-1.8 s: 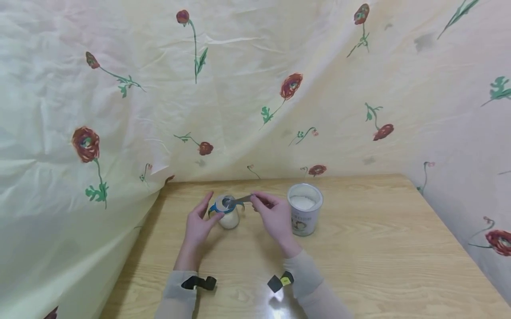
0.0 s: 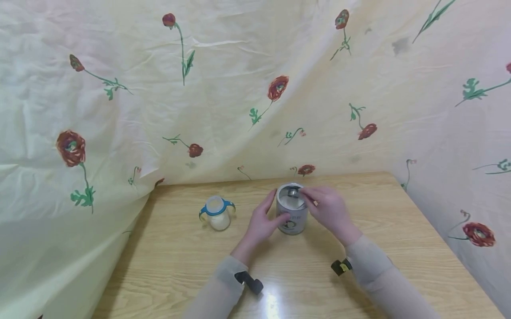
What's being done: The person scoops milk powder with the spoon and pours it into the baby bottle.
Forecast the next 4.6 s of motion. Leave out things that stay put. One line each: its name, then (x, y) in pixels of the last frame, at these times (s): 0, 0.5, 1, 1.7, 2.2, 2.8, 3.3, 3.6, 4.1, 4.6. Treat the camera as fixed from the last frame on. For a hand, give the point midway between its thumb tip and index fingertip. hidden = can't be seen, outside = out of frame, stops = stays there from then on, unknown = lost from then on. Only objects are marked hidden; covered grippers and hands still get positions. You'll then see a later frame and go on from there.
metal measuring spoon: (299, 194) (291, 196) (287, 199) (290, 202) (300, 199) (303, 198) stops
right hand: (310, 194) (302, 198) (298, 201) (299, 196) (320, 190) (326, 192) stops

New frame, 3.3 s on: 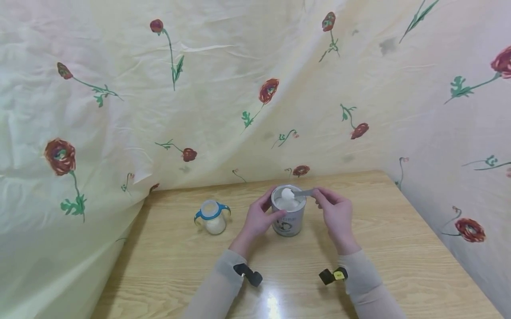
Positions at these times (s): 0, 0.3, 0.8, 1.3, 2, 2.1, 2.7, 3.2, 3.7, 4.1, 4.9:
left hand: (289, 198) (289, 197) (288, 198) (289, 198) (289, 198) (289, 198) (288, 198) (288, 198) (288, 197) (287, 198) (274, 201)

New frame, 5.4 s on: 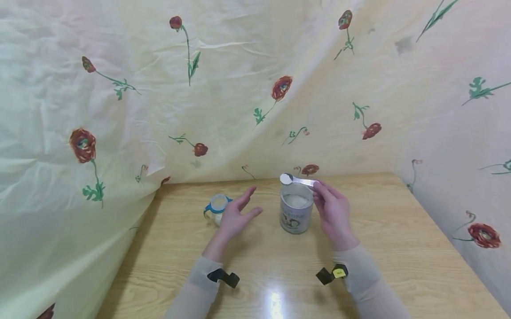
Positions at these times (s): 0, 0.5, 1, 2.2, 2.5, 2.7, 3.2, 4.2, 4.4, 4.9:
metal measuring spoon: (298, 181) (278, 180) (246, 188) (227, 201) stops
left hand: (267, 197) (246, 196) (220, 197) (226, 204) stops
right hand: (323, 181) (303, 180) (272, 185) (244, 196) (242, 199) (241, 201) (242, 205) (243, 202) stops

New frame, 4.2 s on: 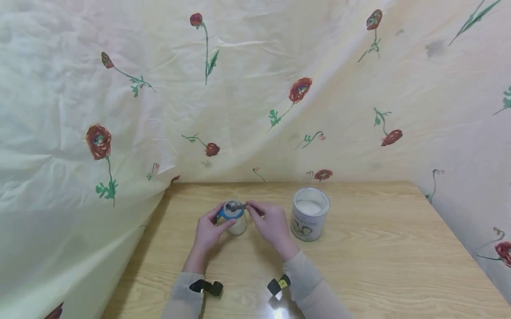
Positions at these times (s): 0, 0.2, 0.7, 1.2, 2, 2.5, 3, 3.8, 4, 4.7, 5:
metal measuring spoon: (238, 207) (238, 207) (240, 207) (243, 204) (247, 198) (277, 193) (310, 194) (318, 204) (317, 204) (313, 209) (313, 209)
left hand: (238, 210) (238, 210) (238, 210) (238, 210) (236, 206) (243, 201) (274, 204) (306, 205) (308, 204) (313, 203) (312, 203)
right hand: (255, 205) (255, 205) (257, 203) (263, 199) (271, 195) (304, 192) (337, 191) (335, 204) (331, 207) (323, 209) (322, 204)

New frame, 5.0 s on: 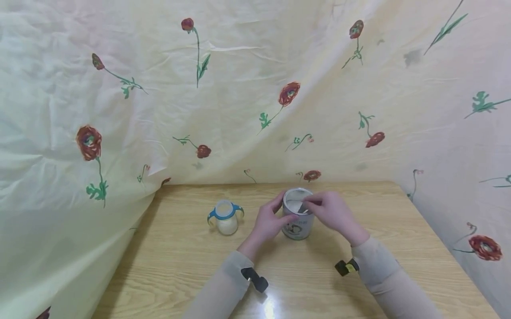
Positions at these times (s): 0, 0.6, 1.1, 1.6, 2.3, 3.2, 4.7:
metal measuring spoon: (303, 207) (312, 201) (312, 197) (311, 200) (310, 199) (311, 199) (301, 188)
left hand: (302, 201) (302, 202) (303, 202) (303, 202) (302, 202) (303, 201) (257, 194)
right hand: (312, 202) (335, 196) (337, 196) (336, 197) (336, 197) (336, 196) (326, 189)

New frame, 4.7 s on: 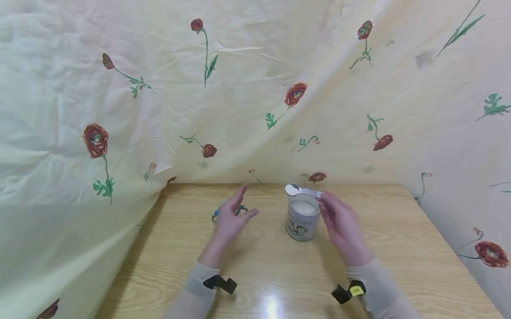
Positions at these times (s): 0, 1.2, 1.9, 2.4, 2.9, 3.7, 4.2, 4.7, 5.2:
metal measuring spoon: (304, 191) (240, 200) (241, 203) (238, 209) stops
left hand: (260, 196) (233, 210) stops
right hand: (330, 193) (266, 199) (264, 201) (257, 205) (251, 211) (249, 214) (250, 213) (252, 210) (255, 207)

